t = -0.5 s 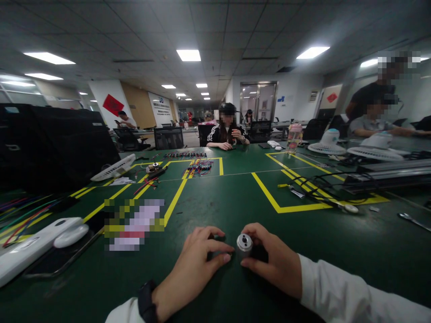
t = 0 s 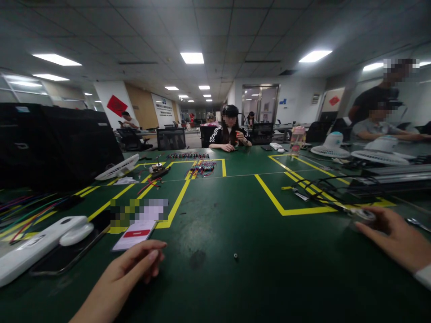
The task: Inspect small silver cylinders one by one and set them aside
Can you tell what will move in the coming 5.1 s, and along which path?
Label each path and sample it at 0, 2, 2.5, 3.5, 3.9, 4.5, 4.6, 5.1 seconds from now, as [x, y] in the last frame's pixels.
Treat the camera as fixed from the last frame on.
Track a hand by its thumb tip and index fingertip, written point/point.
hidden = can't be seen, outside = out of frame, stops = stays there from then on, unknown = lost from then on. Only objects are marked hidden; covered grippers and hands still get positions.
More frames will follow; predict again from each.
small silver cylindrical motor: [360, 218] [377, 222] [375, 220] [243, 245] [245, 241] [285, 226] [316, 221] [380, 225]
tiny metal gear: [236, 257] hidden hidden [243, 238] [244, 236] [232, 257] stops
left hand: [161, 250]/[167, 245] [162, 249]/[164, 247] [161, 249]/[163, 247] [231, 250]/[234, 239] [235, 230]/[239, 231] [208, 249]/[216, 240] [186, 248]/[193, 243] [155, 248]/[159, 248]

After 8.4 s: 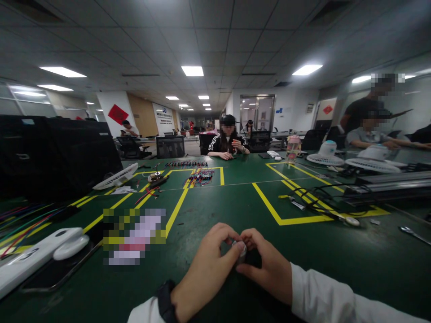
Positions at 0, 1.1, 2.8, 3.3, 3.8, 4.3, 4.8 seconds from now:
small silver cylindrical motor: [240, 250] [372, 230] [371, 232] [371, 232] [320, 242] [236, 257] [236, 258]
tiny metal gear: [229, 267] [229, 267] hidden hidden hidden hidden [238, 253]
left hand: [241, 243]/[243, 244] [148, 264]/[152, 262] [150, 260]/[154, 259] [150, 261]/[153, 260] [151, 261]/[155, 260] [150, 261]/[154, 262] [229, 257]/[232, 247]
right hand: [241, 268]/[239, 245] [366, 235]/[373, 223] unknown

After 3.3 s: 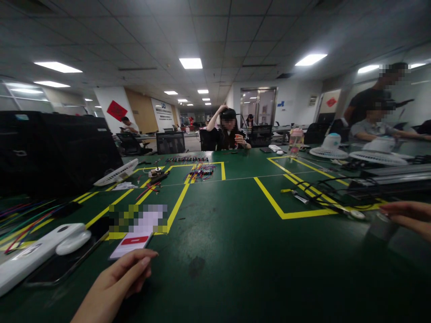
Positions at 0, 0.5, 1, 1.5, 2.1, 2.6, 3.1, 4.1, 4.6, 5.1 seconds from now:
small silver cylindrical motor: [383, 226] [330, 236] [241, 253] [241, 255] [250, 252] [296, 228] [377, 230] [377, 230] [377, 230] hidden
tiny metal gear: hidden hidden hidden [241, 247] [237, 255] [234, 263] [234, 263] hidden hidden hidden
left hand: [152, 256]/[155, 254] [153, 256]/[158, 255] [152, 256]/[157, 257] [233, 252]/[235, 242] [231, 252]/[237, 253] [205, 249]/[214, 245] [154, 254]/[160, 251] [157, 256]/[162, 254] stops

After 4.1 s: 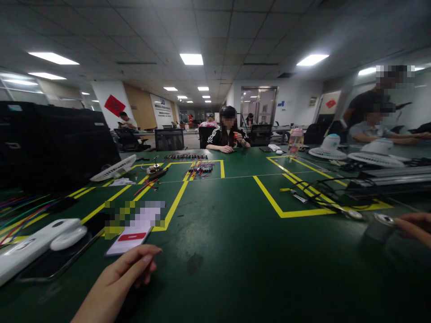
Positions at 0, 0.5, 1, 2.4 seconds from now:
small silver cylindrical motor: [380, 227] [380, 227] hidden [245, 247]
left hand: [154, 252]/[160, 251] [155, 253]/[161, 251] [155, 252]/[161, 251] [243, 244]/[245, 237]

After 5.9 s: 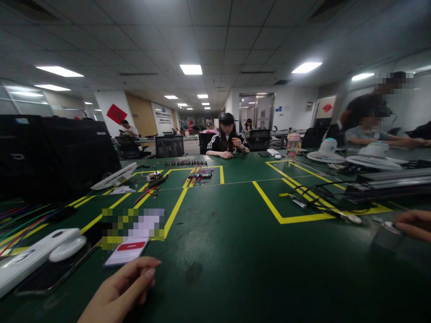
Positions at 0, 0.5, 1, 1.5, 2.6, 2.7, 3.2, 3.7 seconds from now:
small silver cylindrical motor: [388, 236] [359, 229] [340, 225] [239, 255] [243, 255] [244, 255] [301, 230] [395, 238]
left hand: [156, 268]/[160, 264] [154, 268]/[157, 265] [157, 266]/[160, 264] [161, 269]/[164, 264] [233, 268]/[239, 263] [230, 262]/[237, 254] [184, 255]/[191, 255] unknown

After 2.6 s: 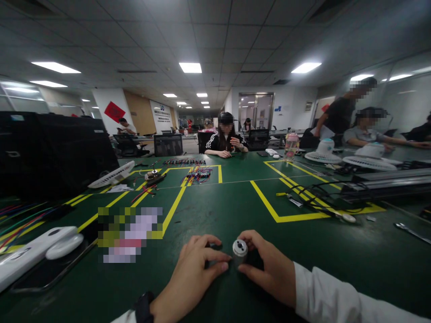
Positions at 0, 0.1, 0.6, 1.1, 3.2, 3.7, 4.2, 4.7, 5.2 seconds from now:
small silver cylindrical motor: [239, 252] [240, 252] [297, 229] [388, 237] [387, 239] [387, 239] [372, 229] [243, 250] [236, 253]
tiny metal gear: hidden hidden [227, 264] [227, 264] hidden hidden hidden hidden [235, 244]
left hand: [230, 265]/[236, 260] [227, 260]/[234, 252] [181, 252]/[188, 252] unknown
right hand: [247, 270]/[239, 246] [246, 269]/[239, 246] [297, 234]/[298, 218] [374, 236]/[392, 221] unknown

